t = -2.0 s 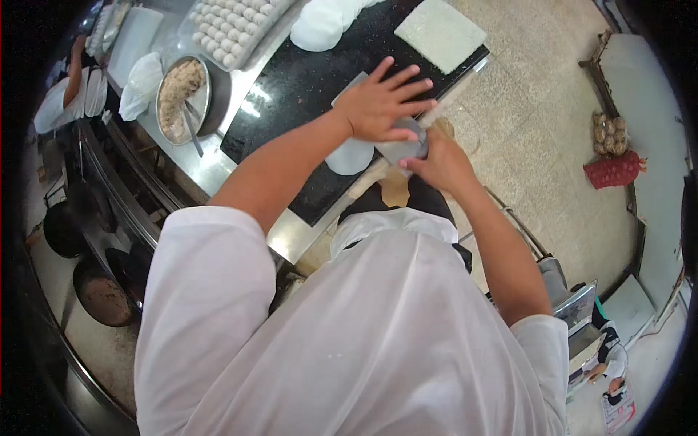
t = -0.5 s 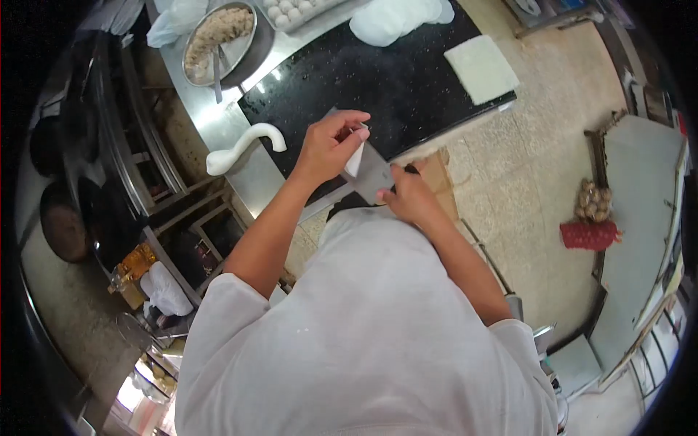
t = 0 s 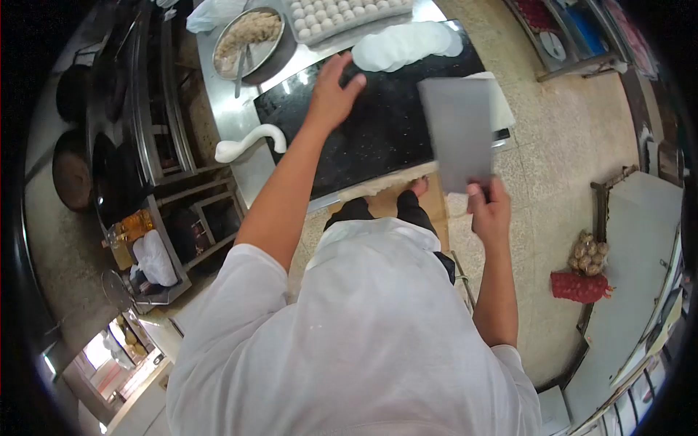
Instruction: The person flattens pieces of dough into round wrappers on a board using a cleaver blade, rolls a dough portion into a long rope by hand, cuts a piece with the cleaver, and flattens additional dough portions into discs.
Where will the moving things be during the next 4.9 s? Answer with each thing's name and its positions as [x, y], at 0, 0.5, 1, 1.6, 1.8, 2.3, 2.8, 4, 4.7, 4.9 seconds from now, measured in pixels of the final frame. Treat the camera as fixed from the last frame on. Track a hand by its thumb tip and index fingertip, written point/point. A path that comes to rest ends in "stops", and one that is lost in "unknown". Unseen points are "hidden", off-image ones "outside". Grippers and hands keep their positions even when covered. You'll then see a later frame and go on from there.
cleaver with black handle: [459, 131] [405, 144] [302, 170] [497, 117] [458, 134] [383, 166] [388, 154] [365, 195] [373, 213] [403, 189]
small dough piece / wrapper: hidden hidden [271, 153] [329, 168] [350, 174] [352, 165] [352, 165] hidden [362, 168] [361, 157]
left hand: [357, 73]/[343, 53] [289, 145]/[275, 143] [265, 154]/[261, 148] [390, 172]/[407, 143] [395, 164]/[409, 132] [401, 156]/[424, 128] [402, 163]/[433, 143] [386, 185]/[418, 163] [384, 171]/[376, 153] [365, 145]/[367, 131]
right hand: [467, 182]/[471, 181] [404, 192]/[407, 192] [334, 210]/[338, 203] [482, 148]/[474, 153] [455, 164]/[450, 176] [390, 180]/[399, 182] [384, 182]/[405, 180] [371, 205]/[396, 192] [364, 251]/[386, 247] [395, 236]/[413, 233]

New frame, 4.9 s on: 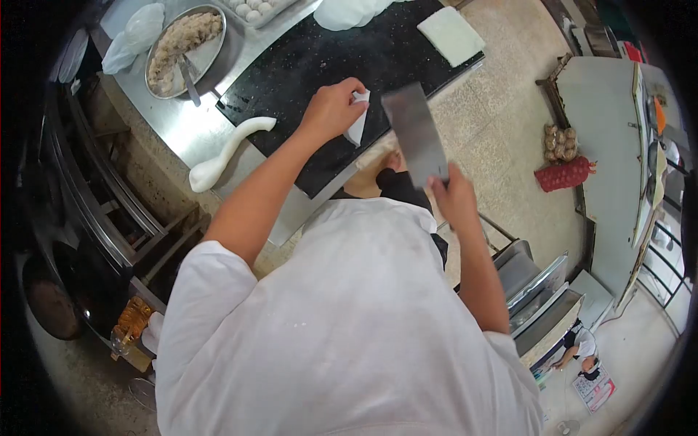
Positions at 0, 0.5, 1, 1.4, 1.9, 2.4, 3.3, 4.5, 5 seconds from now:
cleaver with black handle: [416, 133] [371, 137] [438, 102] [426, 69] [362, 147] [351, 102] [289, 195] [323, 183] [264, 187]
small dough piece / wrapper: [358, 120] [337, 123] hidden hidden hidden hidden hidden hidden hidden
left hand: [367, 101]/[361, 89] [343, 92]/[337, 75] [434, 53]/[431, 31] [477, 69]/[461, 74] [417, 147]/[405, 150] [403, 94]/[386, 105] [324, 225]/[314, 213] [293, 228]/[287, 220] [328, 258]/[329, 230]
right hand: [429, 179]/[442, 170] [403, 150]/[403, 132] [463, 134]/[457, 128] [455, 108]/[456, 91] [402, 184]/[401, 168] [389, 136]/[393, 111] [330, 227]/[325, 205] [354, 188]/[348, 169] [299, 229]/[297, 216]

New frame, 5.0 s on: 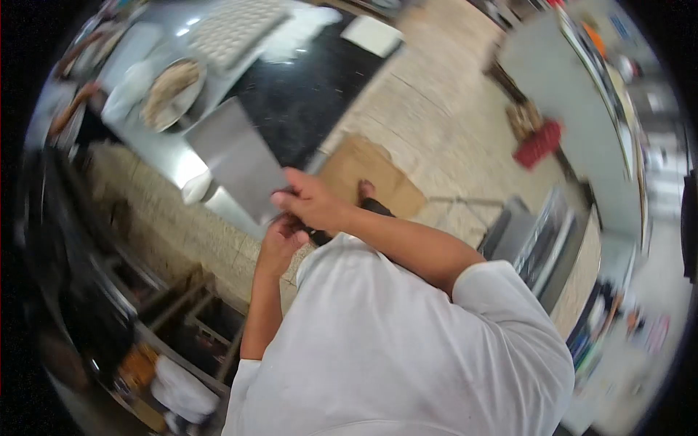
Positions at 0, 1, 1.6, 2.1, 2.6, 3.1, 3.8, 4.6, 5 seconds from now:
cleaver with black handle: [240, 159] [311, 114] [270, 124] [251, 92] [222, 150] [221, 154] [234, 128] [359, 111] [344, 118]
pile of overlapping white dough wrappers: [299, 32] [299, 32] [299, 32] [293, 39] [297, 39] outside hidden hidden hidden
left hand: [310, 230]/[308, 207] [334, 192]/[331, 172] [304, 180]/[299, 165] [306, 115]/[294, 112] [284, 138]/[270, 143] [281, 145]/[266, 151] [291, 157]/[278, 150] [365, 183]/[367, 164] [349, 189]/[352, 167]
right hand: [274, 194]/[272, 187] [475, 253]/[484, 253] [446, 119]/[450, 115] [301, 16]/[301, 7] [302, 23]/[296, 17] outside [371, 73]/[371, 73] [478, 257]/[489, 256] [481, 245]/[492, 241]

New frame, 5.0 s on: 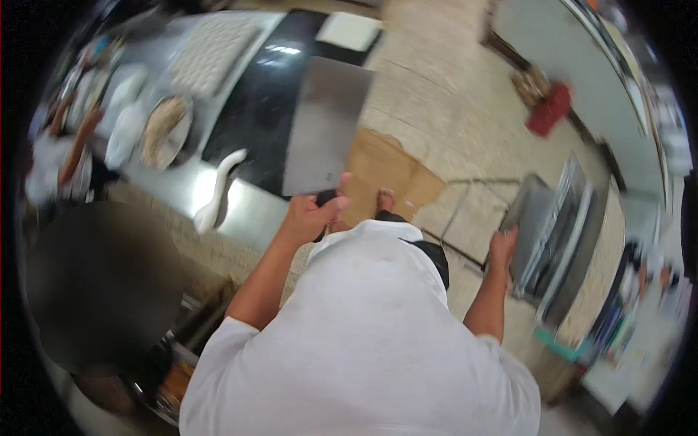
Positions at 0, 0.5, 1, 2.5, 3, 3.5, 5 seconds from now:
cleaver with black handle: [326, 126] [266, 248] [285, 267] [283, 279] [281, 280] [265, 265] [265, 267]
cleaver with steel handle: hidden [298, 184] [260, 219] [256, 244] [249, 208] [262, 212] [297, 231]
left hand: [344, 198]/[345, 174] [289, 280]/[297, 270] [307, 291]/[316, 285] [304, 291]/[312, 291] [298, 316]/[296, 305] [252, 299]/[249, 292] [255, 302]/[252, 295]
right hand: [499, 227]/[510, 222] [327, 203]/[324, 193] [282, 226]/[281, 210] [282, 253]/[284, 239] [274, 211]/[270, 198] [288, 227]/[285, 209] [327, 242]/[323, 224]

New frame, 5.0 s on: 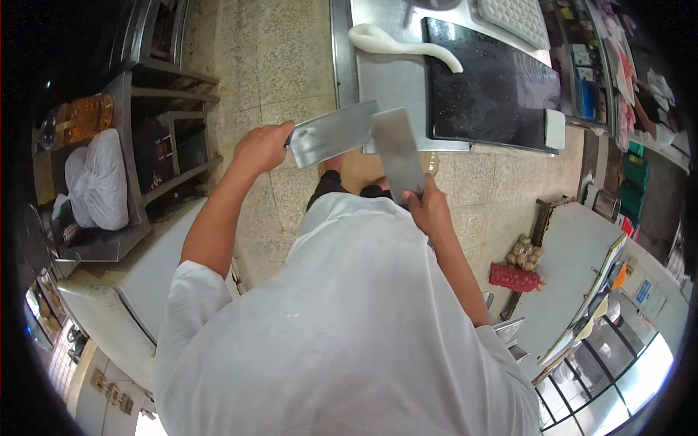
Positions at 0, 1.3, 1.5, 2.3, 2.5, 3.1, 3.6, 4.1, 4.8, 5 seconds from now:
cleaver with black handle: [334, 133] [342, 130] [349, 136] [381, 141] [458, 120] [545, 262] [571, 254] [541, 215] [536, 226] [538, 225]
cleaver with steel handle: [398, 153] [398, 148] [377, 132] [495, 145] [525, 191] [524, 286] [482, 285] hidden hidden hidden
left hand: [279, 142]/[284, 133] [291, 143]/[296, 132] [307, 145]/[311, 135] [340, 171]/[344, 161] [425, 190]/[426, 172] [501, 281]/[511, 269] [536, 268]/[539, 258] [506, 233]/[509, 227] [504, 241]/[506, 234] [506, 241]/[508, 234]
right hand: [408, 190]/[421, 177] [405, 183]/[414, 169] [389, 173]/[399, 158] [471, 170]/[479, 167] [503, 214]/[504, 210] [503, 292]/[505, 287] [461, 296]/[462, 295] [430, 312]/[438, 314] [437, 300]/[445, 307] [426, 298]/[438, 307]

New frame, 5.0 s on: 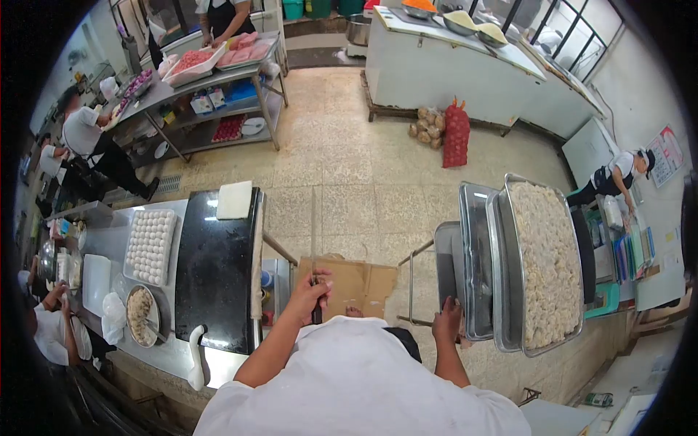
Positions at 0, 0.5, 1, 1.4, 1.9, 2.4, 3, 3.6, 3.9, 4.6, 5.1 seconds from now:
cleaver with black handle: [314, 231] [307, 248] [287, 277] [297, 279] [309, 255] [285, 140] [202, 181] [231, 211] stops
left hand: [330, 281]/[328, 270] [320, 296]/[320, 284] [316, 314]/[322, 299] [291, 321]/[293, 318] [251, 243]/[250, 247] [291, 260]/[297, 256] [270, 276]/[268, 279] [258, 272]/[255, 278] [250, 261]/[246, 269] [261, 235]/[253, 243] [308, 201]/[295, 206]
right hand: [436, 311]/[451, 294] [440, 303]/[452, 294] [373, 310]/[377, 300] [317, 325]/[320, 315] [349, 272]/[347, 266] [306, 173]/[304, 176] [229, 192]/[233, 189] [256, 215]/[264, 220] [250, 210]/[258, 216] [287, 187]/[289, 194] [306, 199]/[306, 195]

